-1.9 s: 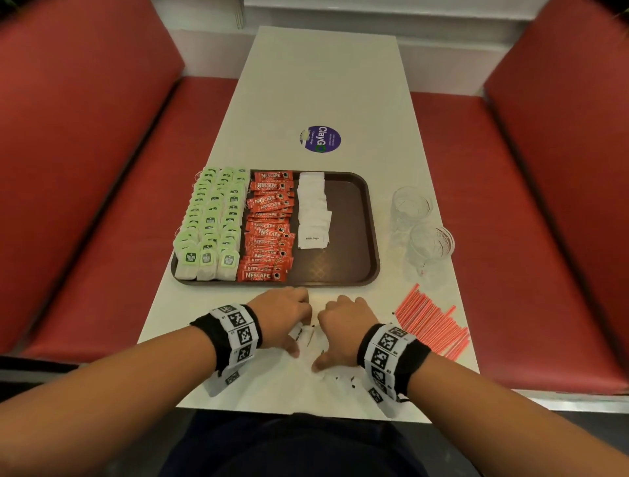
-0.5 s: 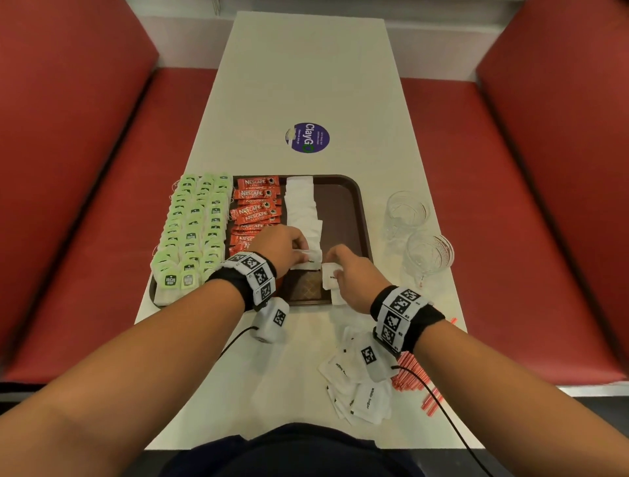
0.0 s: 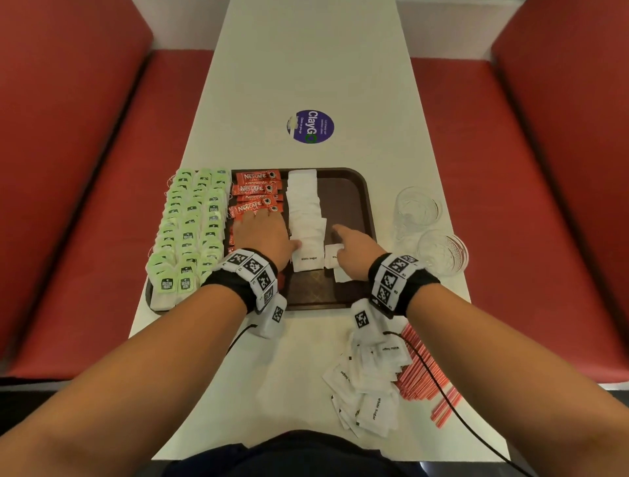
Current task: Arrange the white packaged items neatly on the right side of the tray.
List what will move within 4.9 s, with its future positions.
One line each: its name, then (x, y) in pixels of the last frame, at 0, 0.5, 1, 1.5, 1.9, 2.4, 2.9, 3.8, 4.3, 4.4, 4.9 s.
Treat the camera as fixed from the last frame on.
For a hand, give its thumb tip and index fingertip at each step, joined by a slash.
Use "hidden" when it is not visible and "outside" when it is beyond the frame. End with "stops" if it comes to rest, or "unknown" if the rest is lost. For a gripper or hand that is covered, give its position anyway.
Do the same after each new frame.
white sugar packet: (333, 256) (331, 249) (331, 259) (332, 265) (332, 264) (333, 243) (317, 252) (309, 272) (310, 265) stops
left hand: (301, 240)/(277, 224) (303, 246)/(283, 239) (304, 263)/(287, 231) (288, 242)/(285, 245) (282, 243)/(277, 244) (319, 234)/(316, 237) (314, 247)/(316, 240) (293, 264)/(291, 267) (303, 276)/(294, 261) (302, 269)/(294, 255) (301, 259)/(290, 258)
right hand: (341, 251)/(336, 225) (342, 246)/(324, 226) (342, 256)/(325, 239) (345, 261)/(324, 244) (345, 260)/(323, 247) (333, 237)/(330, 226) (321, 241)/(323, 242) (320, 284)/(335, 266) (318, 272)/(330, 254) (317, 270)/(328, 254) (317, 258)/(328, 247)

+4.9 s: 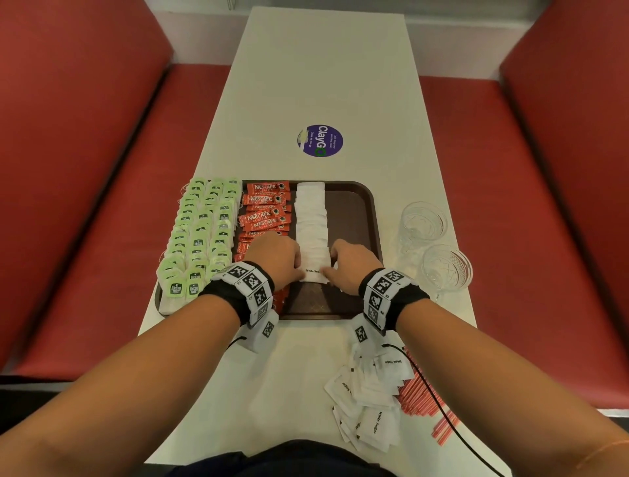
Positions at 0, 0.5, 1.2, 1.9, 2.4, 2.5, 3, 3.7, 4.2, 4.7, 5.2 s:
white sugar packet: hidden (322, 254) (311, 278) (318, 279) (318, 279) (318, 279) (318, 279) hidden hidden hidden hidden
white sugar packet: hidden hidden hidden hidden hidden hidden (375, 338) (346, 301) (324, 288) (309, 259) (314, 277)
white sugar packet: hidden hidden hidden hidden hidden hidden hidden hidden (355, 290) (363, 267) (366, 269)
left hand: (306, 269)/(296, 268) (315, 262)/(311, 254) (307, 292)/(288, 267) (332, 281)/(321, 267) (388, 388)/(378, 345) (389, 383)/(384, 340) (373, 347)/(357, 339) (346, 309)/(350, 299) (329, 301)/(329, 274) (302, 255)/(303, 254) (310, 272)/(304, 260)
right hand: (322, 269)/(333, 258) (328, 258)/(321, 246) (320, 286)/(332, 264) (345, 279)/(347, 259) (395, 378)/(389, 340) (394, 376)/(389, 341) (386, 343)/(399, 340) (349, 312)/(355, 306) (331, 294)/(337, 293) (351, 268)/(350, 258) (359, 271)/(364, 275)

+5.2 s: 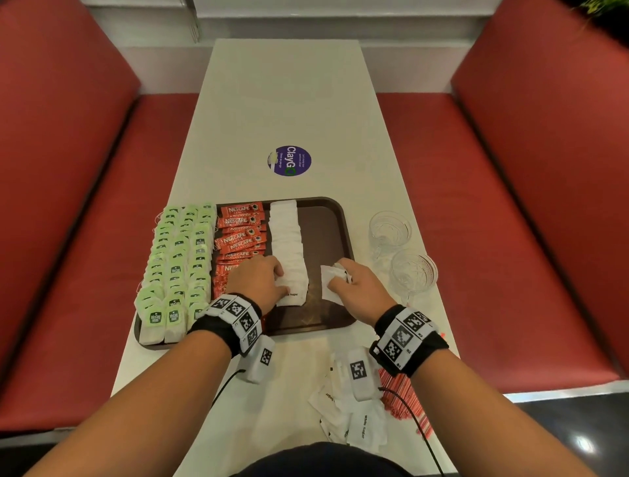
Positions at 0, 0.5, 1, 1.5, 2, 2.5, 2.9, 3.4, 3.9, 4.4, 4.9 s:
white sugar packet: (333, 281) (328, 287) (302, 280) (292, 298) (294, 292) hidden hidden hidden hidden hidden hidden
white sugar packet: (339, 279) (342, 279) (339, 274) (350, 267) (333, 290) (301, 291) (293, 304) (292, 296) (292, 302) (293, 308) (293, 308)
left hand: (288, 287)/(281, 276) (297, 296)/(290, 287) (294, 275)/(292, 275) (287, 290)/(276, 286) (293, 296)/(285, 286) (295, 294)/(293, 288) (290, 300)/(274, 286) (291, 304)/(277, 283) (329, 336)/(316, 320) (347, 399)/(340, 354) (333, 369)/(335, 351)
right hand: (332, 282)/(338, 285) (332, 284)/(332, 283) (324, 274)/(326, 268) (344, 277)/(349, 272) (336, 282)/(337, 288) (313, 288)/(314, 287) (314, 292)/(312, 291) (300, 293)/(306, 295) (340, 336)/(350, 327) (351, 388)/(356, 358) (365, 359)/(368, 356)

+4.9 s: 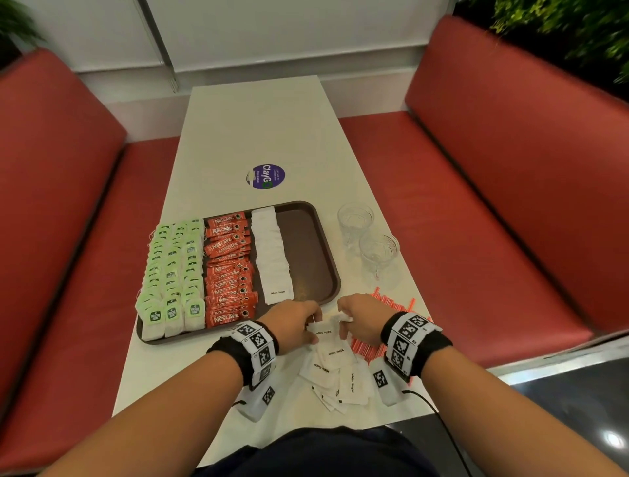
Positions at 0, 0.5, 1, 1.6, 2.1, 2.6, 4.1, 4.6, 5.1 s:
white sugar packet: (324, 331) (314, 300) (285, 271) (273, 271) (279, 296) (281, 290) (275, 292) hidden hidden
white sugar packet: hidden (322, 301) (313, 283) (303, 271) (306, 271) (308, 277) (291, 282) (281, 298) (280, 294)
left hand: (318, 337)/(318, 322) (307, 304)/(316, 294) (275, 265)/(277, 265) (276, 279)/(274, 267) (281, 300)/(272, 282) (284, 295)/(278, 284) (287, 300)/(281, 279) (278, 298)/(272, 285) (278, 298)/(262, 268)
right hand: (346, 326)/(347, 322) (308, 313)/(317, 308) (301, 292)/(307, 291) (289, 273)/(294, 278) (301, 274)/(303, 276) (306, 274)/(307, 275) (296, 275)/(299, 275) (295, 290)/(299, 282) (287, 297)/(295, 283)

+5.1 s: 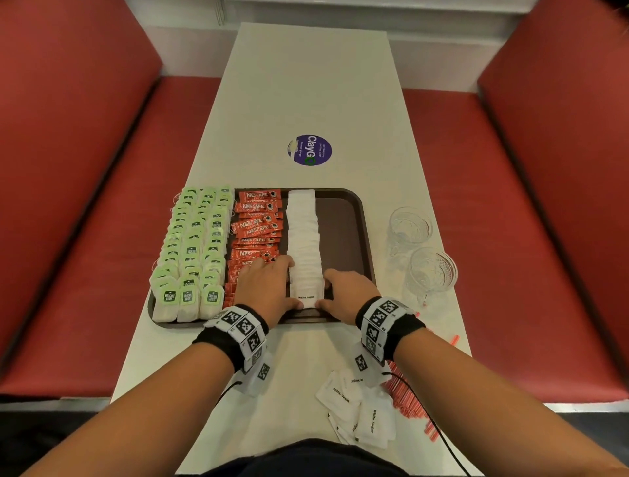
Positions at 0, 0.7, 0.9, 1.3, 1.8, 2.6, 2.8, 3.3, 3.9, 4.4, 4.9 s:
white sugar packet: hidden hidden hidden hidden (340, 389) (324, 321) (314, 302) (308, 302) (308, 305) hidden hidden
white sugar packet: hidden hidden hidden hidden hidden (347, 323) (339, 301) (345, 291) (318, 290) (309, 304) (309, 297)
left hand: (304, 302)/(292, 264) (304, 282)/(286, 261) (304, 276)/(284, 254) (339, 343)/(327, 319) (338, 409)/(342, 366) (324, 315)/(325, 311) (321, 301)/(321, 287) (305, 296)/(300, 287) (314, 293)/(313, 280) (308, 297)/(296, 281) (305, 300)/(290, 290)
right hand: (315, 302)/(326, 287) (309, 285)/(317, 268) (310, 283)/(320, 265) (345, 332)/(348, 317) (357, 395)/(351, 362) (328, 326)/(337, 319) (326, 303)/(327, 304) (341, 289)/(349, 293) (323, 284)/(324, 290) (330, 302)/(337, 304) (314, 301)/(323, 287)

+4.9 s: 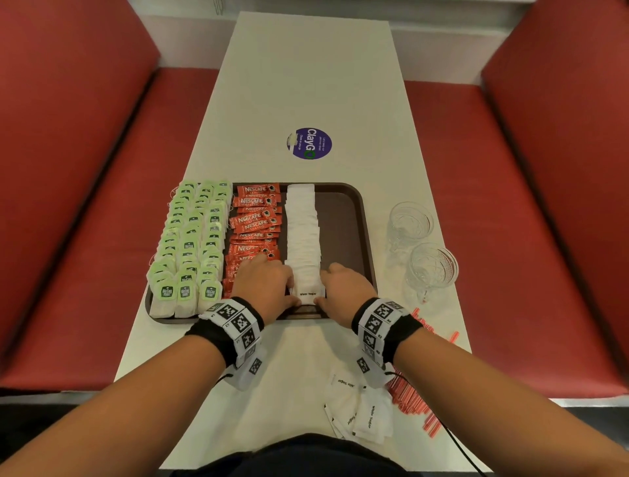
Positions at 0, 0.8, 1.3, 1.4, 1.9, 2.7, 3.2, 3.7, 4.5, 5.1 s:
white sugar packet: hidden hidden hidden hidden (310, 353) (312, 306) (308, 290) (307, 292) (307, 298) hidden
white sugar packet: hidden hidden hidden hidden hidden (338, 310) (336, 292) (323, 289) (321, 270) (306, 299)
white sugar packet: (371, 417) (371, 417) (347, 391) (336, 384) (318, 367) (293, 380) stops
left hand: (304, 296)/(289, 286) (358, 406)/(353, 367) (332, 395)/(335, 358) (321, 384)/(321, 354) (308, 365)/(316, 342) (311, 316)/(307, 311) (303, 301)/(290, 287) (308, 292)/(283, 279) (317, 281)/(309, 269) (302, 299)/(293, 272)
right hand: (313, 297)/(322, 283) (365, 409)/(372, 373) (353, 398)/(339, 357) (345, 391)/(324, 350) (328, 373)/(323, 359) (321, 313)/(320, 307) (336, 296)/(327, 287) (313, 294)/(322, 273) (322, 263)/(320, 261) (318, 300)/(333, 257)

